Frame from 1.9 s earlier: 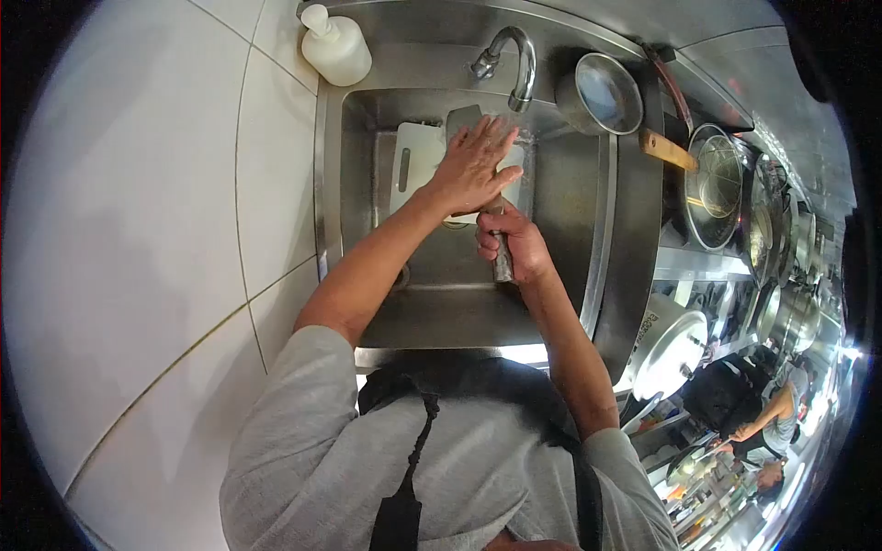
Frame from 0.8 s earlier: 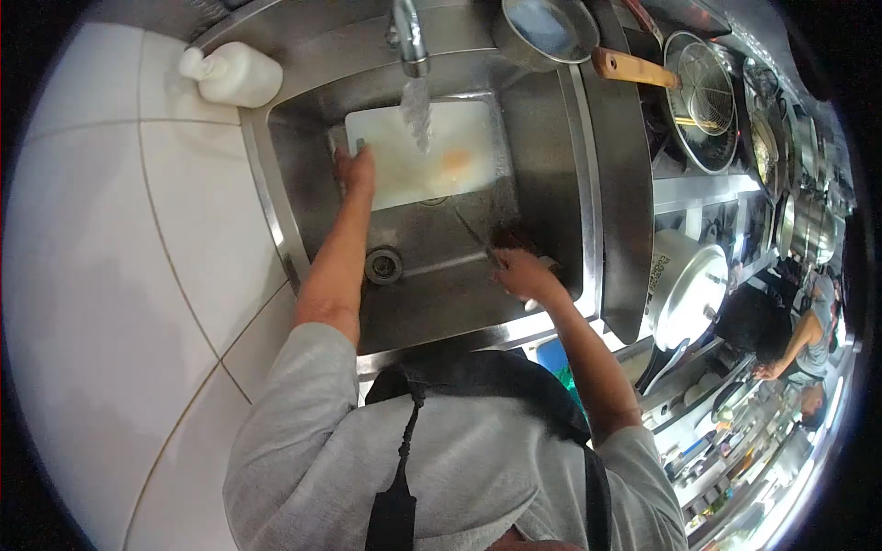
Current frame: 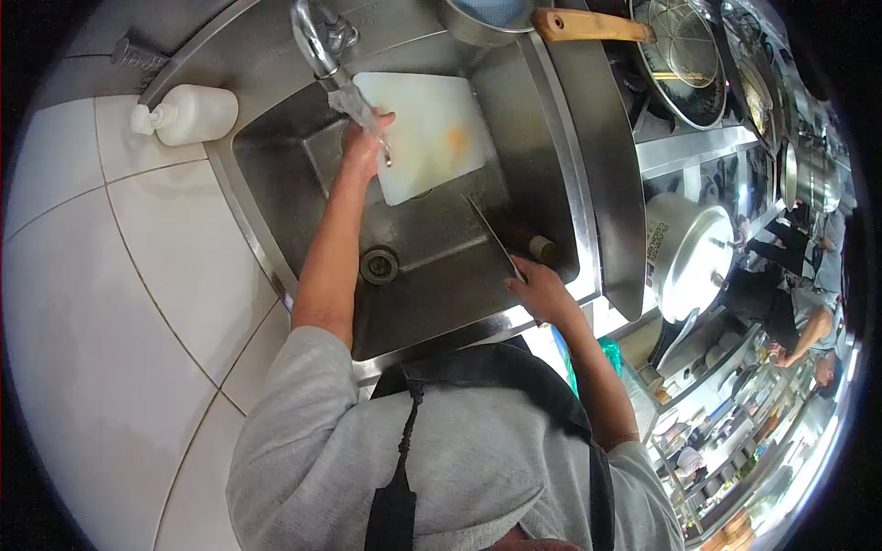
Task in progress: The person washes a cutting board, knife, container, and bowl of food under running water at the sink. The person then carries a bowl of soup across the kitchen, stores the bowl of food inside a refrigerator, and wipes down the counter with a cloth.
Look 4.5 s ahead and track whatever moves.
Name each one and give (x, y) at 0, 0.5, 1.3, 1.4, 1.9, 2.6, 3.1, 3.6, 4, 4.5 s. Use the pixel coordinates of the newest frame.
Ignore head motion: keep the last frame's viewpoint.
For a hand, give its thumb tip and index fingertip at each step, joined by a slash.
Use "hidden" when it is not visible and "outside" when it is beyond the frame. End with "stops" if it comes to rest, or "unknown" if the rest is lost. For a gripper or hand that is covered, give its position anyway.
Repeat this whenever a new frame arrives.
white cutting board with orange stain: (425, 135) (380, 176) (373, 234) (374, 235) (371, 235) (407, 333) (451, 352) (458, 366) (459, 375) (460, 367)
steel cleaver: (502, 248) (503, 226) (324, 121) (306, 118) (378, 154) (483, 294) (518, 358) (528, 418) (490, 357) (487, 300)
left hand: (389, 116)/(380, 109) (345, 224)/(337, 219) (340, 274)/(334, 265) (340, 274)/(334, 267) (343, 280)/(335, 273) (400, 371)/(385, 359) (469, 391)/(470, 379) (486, 406)/(489, 391) (483, 412)/(491, 403) (482, 409)/(492, 398)
right hand: (510, 281)/(514, 258) (513, 262)/(508, 248) (358, 141)/(360, 141) (337, 126)/(342, 129) (418, 203)/(420, 186) (497, 314)/(500, 270) (529, 379)/(521, 341) (556, 429)/(537, 413) (514, 372)/(495, 345) (507, 320)/(487, 286)

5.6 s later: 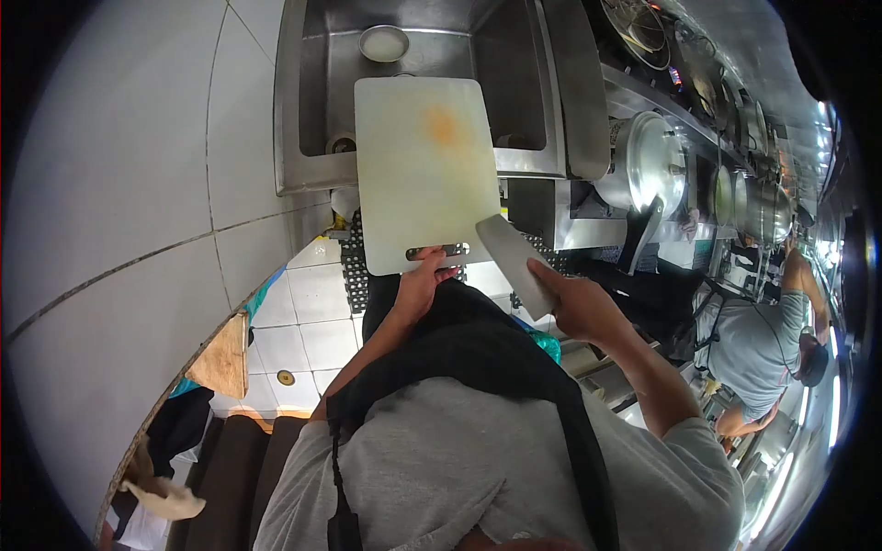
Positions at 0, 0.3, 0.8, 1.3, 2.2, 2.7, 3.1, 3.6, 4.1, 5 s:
white cutting board with orange stain: (426, 172) (427, 177) (429, 171) (430, 168) (429, 166) (429, 164) (431, 172) (432, 167) (434, 161) (438, 192)
steel cleaver: (524, 270) (481, 94) (497, 264) (502, 197) (481, 278) (465, 195) (415, 102) (418, 247) (448, 247) (521, 221)
left hand: (437, 253)/(444, 245) (436, 254)/(440, 245) (448, 256)/(449, 247) (451, 254)/(453, 246) (451, 253)/(452, 248) (451, 254)/(453, 246) (454, 255)/(456, 249) (456, 253)/(458, 239) (454, 253)/(451, 236) (450, 271)/(457, 269)
right hand: (560, 303)/(533, 262) (500, 132)/(489, 116) (537, 296)/(509, 252) (536, 222)/(510, 181) (526, 300)/(490, 264) (503, 222)/(475, 181) (436, 126)/(406, 107) (464, 268)/(427, 222) (489, 281)/(463, 237) (548, 250)/(537, 209)

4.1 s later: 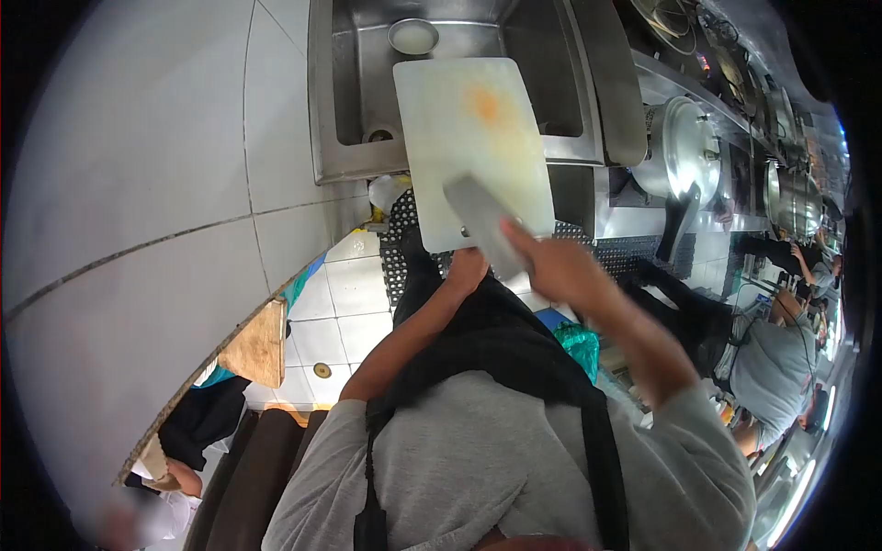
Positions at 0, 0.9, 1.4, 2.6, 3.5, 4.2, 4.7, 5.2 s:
white cutting board with orange stain: (473, 149) (477, 178) (444, 217) (559, 462) (594, 530) (632, 487) (629, 477) (622, 453)
steel cleaver: (492, 231) (557, 205) (529, 208) (538, 502) outside (584, 545) (620, 524) (645, 486)
left hand: (496, 240)/(492, 224) (492, 258)/(500, 256) (434, 307)/(431, 292) (550, 473)/(550, 472) (592, 526)/(594, 526) (615, 501)/(620, 496) (611, 496)/(610, 492) (602, 482)/(605, 474)
right hand: (533, 267)/(506, 221) (591, 236)/(578, 194) (576, 260)/(566, 211) (528, 521)/(546, 509) outside (580, 550)/(578, 550) (614, 534)/(622, 526) (639, 501)/(647, 495)

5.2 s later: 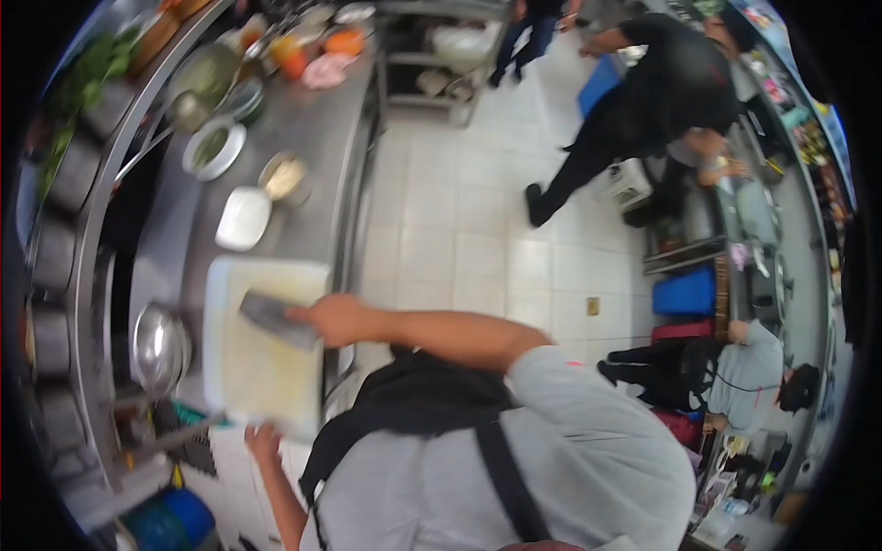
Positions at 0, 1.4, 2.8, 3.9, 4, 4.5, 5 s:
steel cleaver: (284, 321) (262, 302) stops
clear plastic tub of green liquid: (243, 101) (243, 101) (243, 101) (280, 89) (285, 87) stops
left hand: (270, 426)/(256, 417) (286, 436)/(283, 437) (249, 243)/(236, 249) (302, 209)/(295, 214) (300, 205)/(295, 211) (301, 205)/(296, 209) (307, 201)/(300, 204)
right hand: (330, 334)/(296, 314) (316, 276)/(296, 255) (306, 69)/(300, 62) (295, 76)/(300, 77) (302, 73)/(309, 74) (317, 64)/(324, 70) (317, 64)/(325, 70)

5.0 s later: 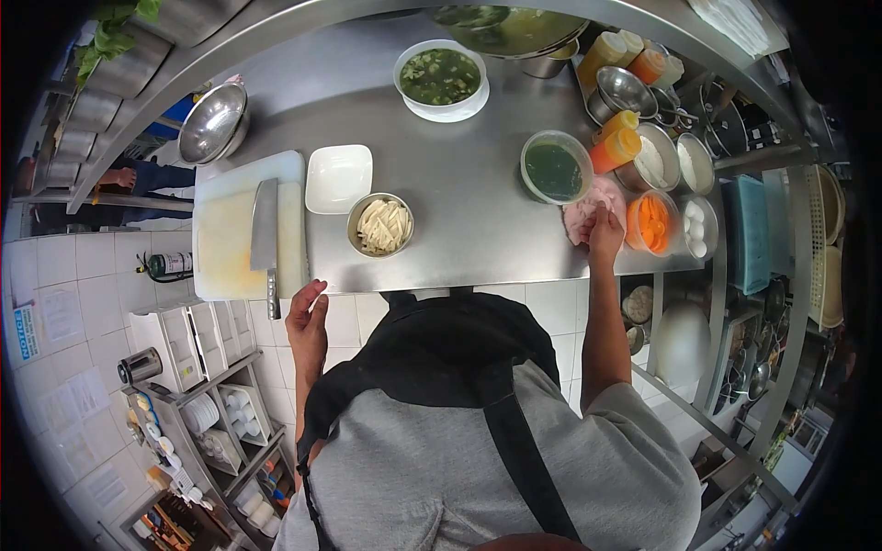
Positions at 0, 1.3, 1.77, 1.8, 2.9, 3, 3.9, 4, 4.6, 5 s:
white bowl of green soup on a saucer: (440, 79) (440, 79) (440, 79) (440, 79) (393, 130) (363, 165) (259, 460) (259, 473) (245, 511) (226, 515)
left hand: (323, 298)/(323, 287) (333, 291)/(333, 281) (360, 94)/(367, 98) (368, 83)/(376, 89) (322, 113)/(351, 119) (288, 160)/(318, 160) (248, 487)/(260, 469) (253, 499)/(264, 482) (256, 532)/(256, 515) (242, 532)/(241, 519)
right hand: (602, 203)/(594, 217) (617, 209)/(605, 221) (511, 90)/(508, 94) (508, 85)/(508, 91) (452, 98)/(447, 99) (418, 125)/(415, 121) (237, 444)/(239, 434) (236, 460)/(238, 451) (218, 501)/(222, 495) (204, 508)/(208, 504)

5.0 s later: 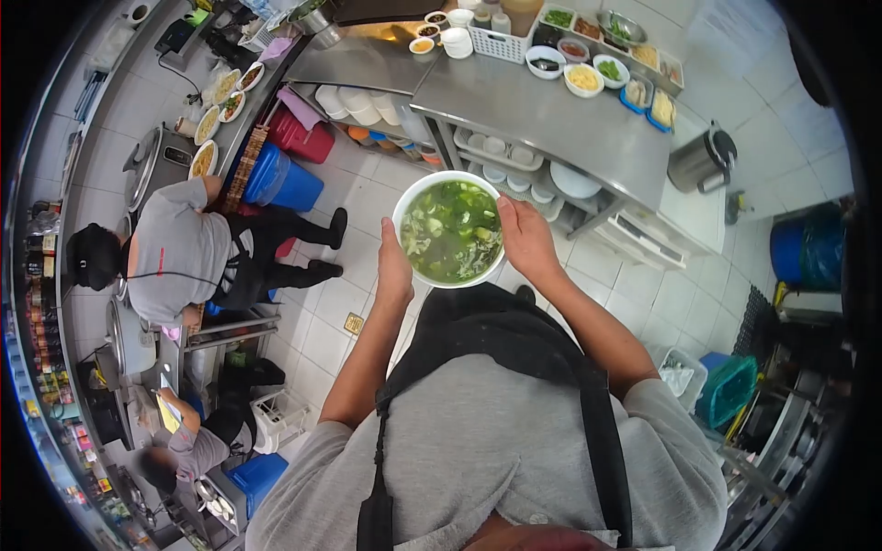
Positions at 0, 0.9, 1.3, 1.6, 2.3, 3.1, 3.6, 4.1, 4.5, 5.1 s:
white bowl of green soup on a saucer: (451, 230) (370, 62) (373, 52) (366, 47) (366, 47) hidden hidden hidden hidden hidden
left hand: (383, 222)/(413, 221) (336, 60)/(352, 71) (345, 40)/(356, 51) (311, 60)/(316, 66) (422, 255)/(417, 256) (600, 434)/(595, 422) (595, 498)/(594, 488) (576, 473)/(576, 464) (573, 480)/(567, 474) (567, 484)/(564, 472)
right hand: (505, 202)/(497, 197) (396, 42)/(402, 52) (391, 44)/(395, 55) (462, 133)/(466, 137) (466, 449)/(464, 449) (443, 493)/(441, 486) (457, 497)/(454, 492) outside outside outside

